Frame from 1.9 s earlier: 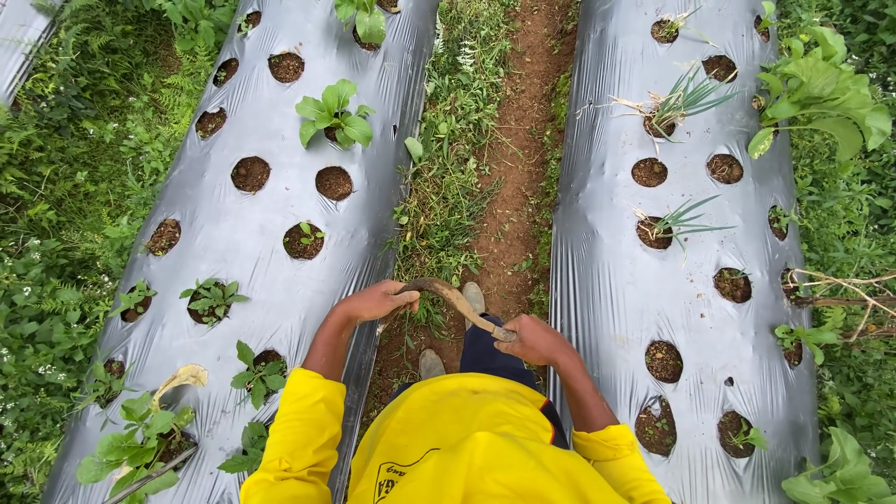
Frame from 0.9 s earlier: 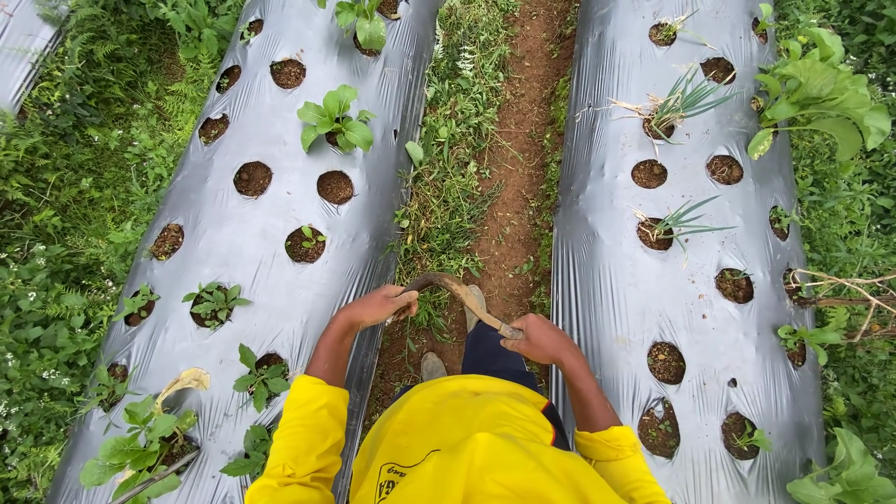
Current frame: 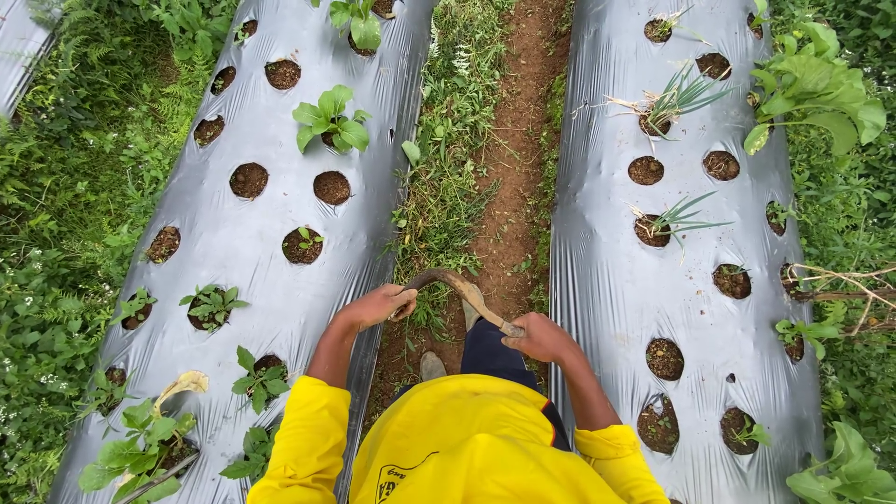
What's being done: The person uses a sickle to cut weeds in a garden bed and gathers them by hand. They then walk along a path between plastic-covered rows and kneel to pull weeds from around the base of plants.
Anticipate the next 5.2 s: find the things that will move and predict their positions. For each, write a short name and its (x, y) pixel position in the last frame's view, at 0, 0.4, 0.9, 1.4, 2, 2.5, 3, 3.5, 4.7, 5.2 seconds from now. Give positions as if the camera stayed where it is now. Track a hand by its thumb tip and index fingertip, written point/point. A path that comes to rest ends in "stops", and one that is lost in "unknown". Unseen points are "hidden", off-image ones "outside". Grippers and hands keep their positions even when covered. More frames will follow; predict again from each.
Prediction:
sickle with wooden handle: (472, 295) (475, 295) (476, 294) (477, 291) (466, 286) (423, 253) (404, 188) (402, 237) (368, 329) (350, 469)
left hand: (416, 288)/(406, 315) (419, 288)/(409, 313) (417, 288)/(408, 312) (415, 289)/(404, 313) (403, 290)/(391, 310) (342, 310)/(341, 330) (312, 348)/(331, 358) (336, 422)/(371, 432) outside outside
right hand: (504, 339)/(517, 350) (506, 338)/(522, 348) (507, 336)/(522, 346) (508, 334)/(522, 345) (498, 332)/(509, 339) (462, 283)/(464, 284) (427, 230)/(436, 235) (440, 251)/(446, 252) (411, 312)/(416, 306) (381, 440)/(388, 431)

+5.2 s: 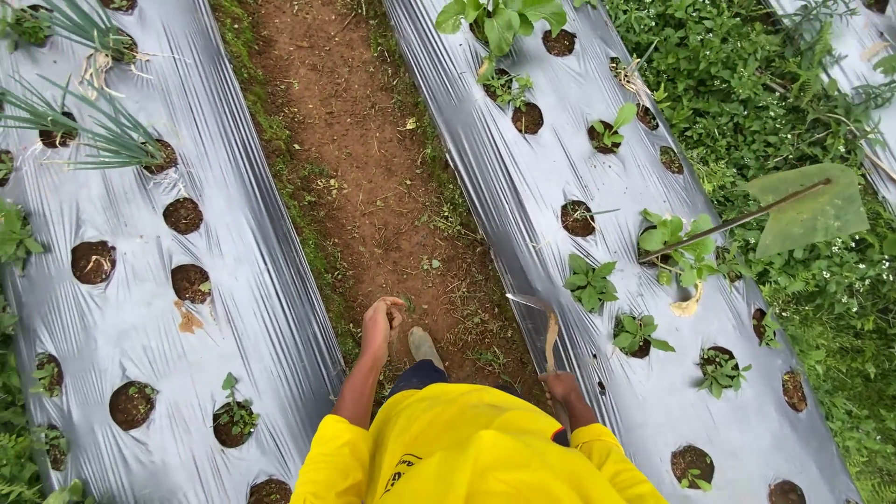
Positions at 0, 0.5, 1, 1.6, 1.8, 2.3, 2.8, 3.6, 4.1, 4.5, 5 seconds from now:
sickle with wooden handle: (550, 340) (500, 260) (470, 163) (425, 96) (411, 82) outside outside outside outside outside outside
left hand: (387, 307)/(403, 309) (344, 270)/(358, 274) (321, 150)/(332, 165) (284, 54)/(296, 66) (249, 13)/(269, 25) outside outside outside outside outside outside
right hand: (543, 376)/(540, 384) (499, 296)/(501, 306) (472, 202)/(476, 211) (432, 128)/(435, 135) (418, 112)/(419, 120) (360, 26)/(363, 36) outside/(362, 16) outside outside outside outside

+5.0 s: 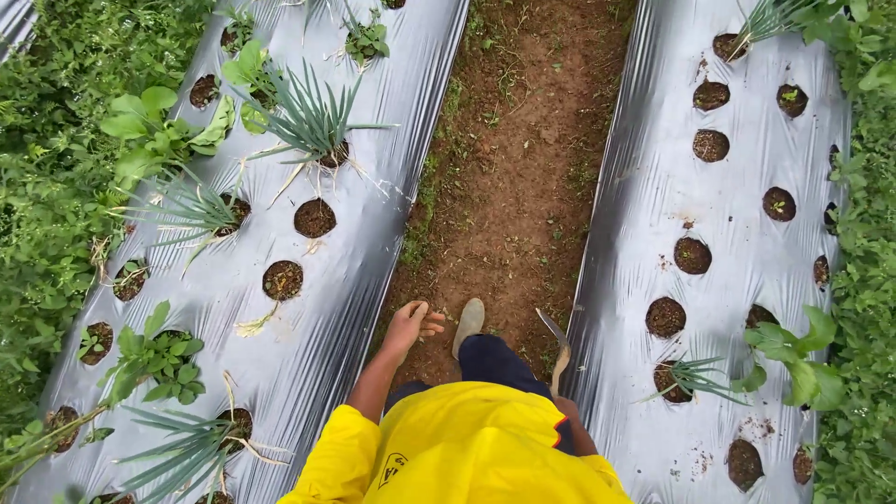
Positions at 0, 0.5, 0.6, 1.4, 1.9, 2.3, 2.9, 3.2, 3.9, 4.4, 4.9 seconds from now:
sickle with wooden handle: (561, 363) (593, 255) (587, 252) (565, 137) (478, 56) (441, 46) outside outside stops
left hand: (425, 308)/(428, 307) (482, 214)/(479, 212) (488, 203)/(485, 202) (458, 90)/(464, 100) (364, 72)/(363, 82) (326, 30)/(324, 21) (315, 9)/outside (317, 18)/(314, 6) (317, 21)/(314, 7) (348, 38)/(349, 19) (361, 36)/(357, 34)
right hand: (543, 407)/(544, 407) (574, 280)/(573, 290) (570, 273)/(569, 285) (555, 149)/(552, 160) (477, 63)/(478, 71) (446, 61)/(450, 64) (382, 8)/(386, 1) (372, 3)/outside (356, 21)/(361, 18) (357, 21)/(358, 22) (356, 58)/(364, 52)

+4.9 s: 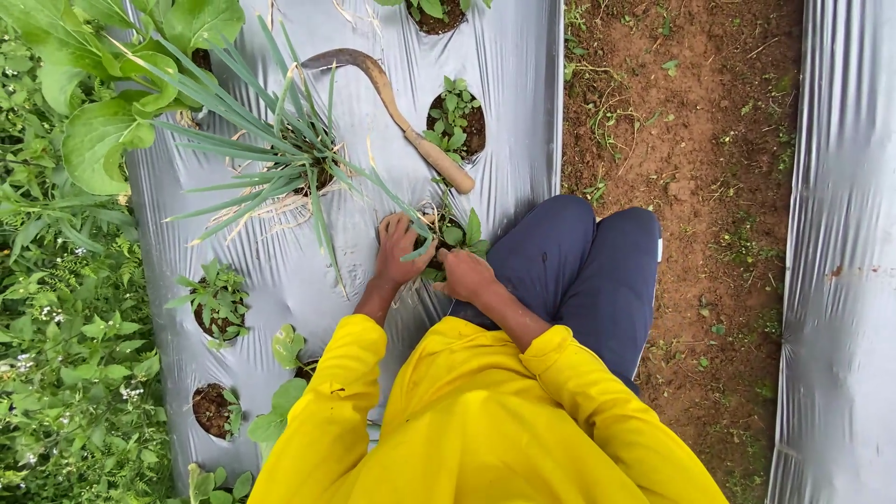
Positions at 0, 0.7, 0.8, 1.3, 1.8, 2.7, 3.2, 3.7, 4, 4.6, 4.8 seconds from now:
bunch of leafy green weeds: (461, 241) (465, 235) (471, 233) (450, 238) (471, 215) (451, 256) (430, 237) (423, 230) (440, 224) (420, 231) (423, 230)
left hand: (435, 239)/(423, 232) (425, 237)/(428, 234) (428, 240)/(430, 237) (427, 250)/(419, 244) (428, 249)/(418, 246) (428, 251)/(420, 248) (428, 253)/(419, 249) (428, 252)/(418, 249) (427, 252)/(419, 250) (425, 257)/(410, 261) (422, 251)/(409, 261)
right hand: (438, 280)/(440, 253) (482, 255)/(486, 238) (489, 246)/(492, 227) (459, 247)/(460, 235) (476, 226)/(475, 214) (469, 249)/(457, 240) (443, 236)/(433, 216) (432, 223)/(429, 223) (448, 223)/(440, 214) (437, 237)/(420, 224) (440, 232)/(424, 223)

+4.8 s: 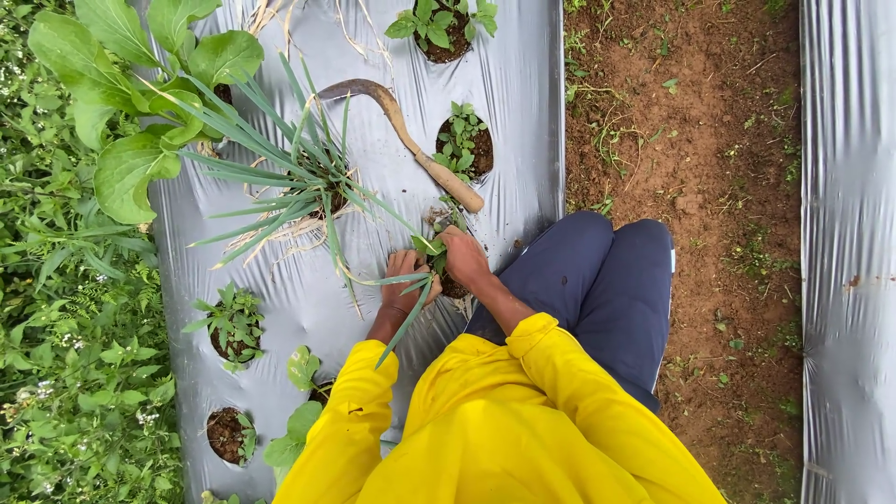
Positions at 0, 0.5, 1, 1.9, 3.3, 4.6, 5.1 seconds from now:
right hand: (451, 252)/(435, 243) (452, 262)/(444, 246) (448, 253)/(442, 243) (456, 246)/(444, 240) (459, 257)/(455, 254) (440, 249)/(434, 241) (462, 249)/(447, 236)

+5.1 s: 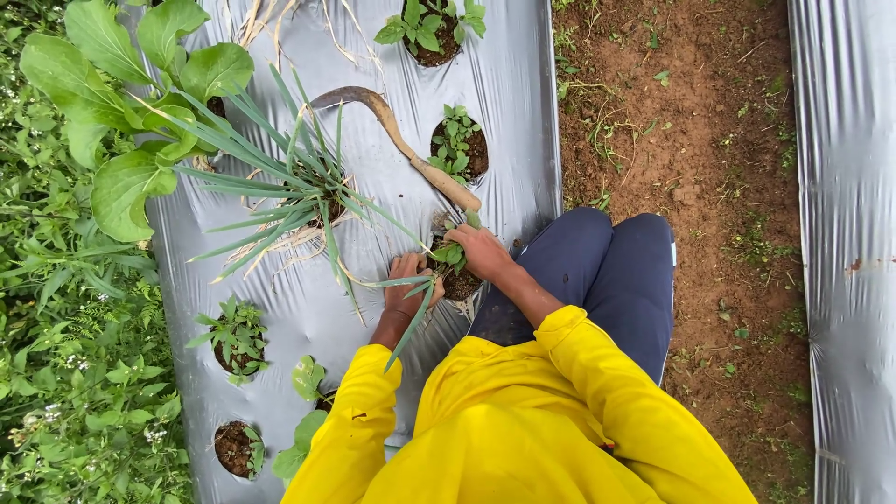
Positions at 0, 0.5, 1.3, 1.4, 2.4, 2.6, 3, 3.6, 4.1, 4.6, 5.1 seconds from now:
bunch of leafy green weeds: (448, 253) (436, 262) (438, 257) (438, 255) (442, 256) (442, 256) (437, 255) (444, 252) (381, 218) (397, 212) (397, 212)
left hand: (440, 273)/(429, 271) (440, 278)/(429, 268) (439, 276)/(428, 274) (439, 272)/(433, 268) (446, 280)/(426, 281) (442, 277)/(423, 285) (441, 275)/(424, 282) (439, 277)/(425, 282) (441, 275)/(427, 278) (446, 281)/(432, 278) (435, 261)/(442, 250)
right hand: (463, 254)/(448, 242) (444, 255)/(437, 252) (448, 252)/(438, 245) (449, 252)/(439, 243) (456, 248)/(451, 244) (451, 250)/(451, 249) (450, 251)/(447, 249) (459, 268)/(464, 260) (409, 234)/(394, 189) (454, 244)/(458, 228) (455, 238)/(453, 233)

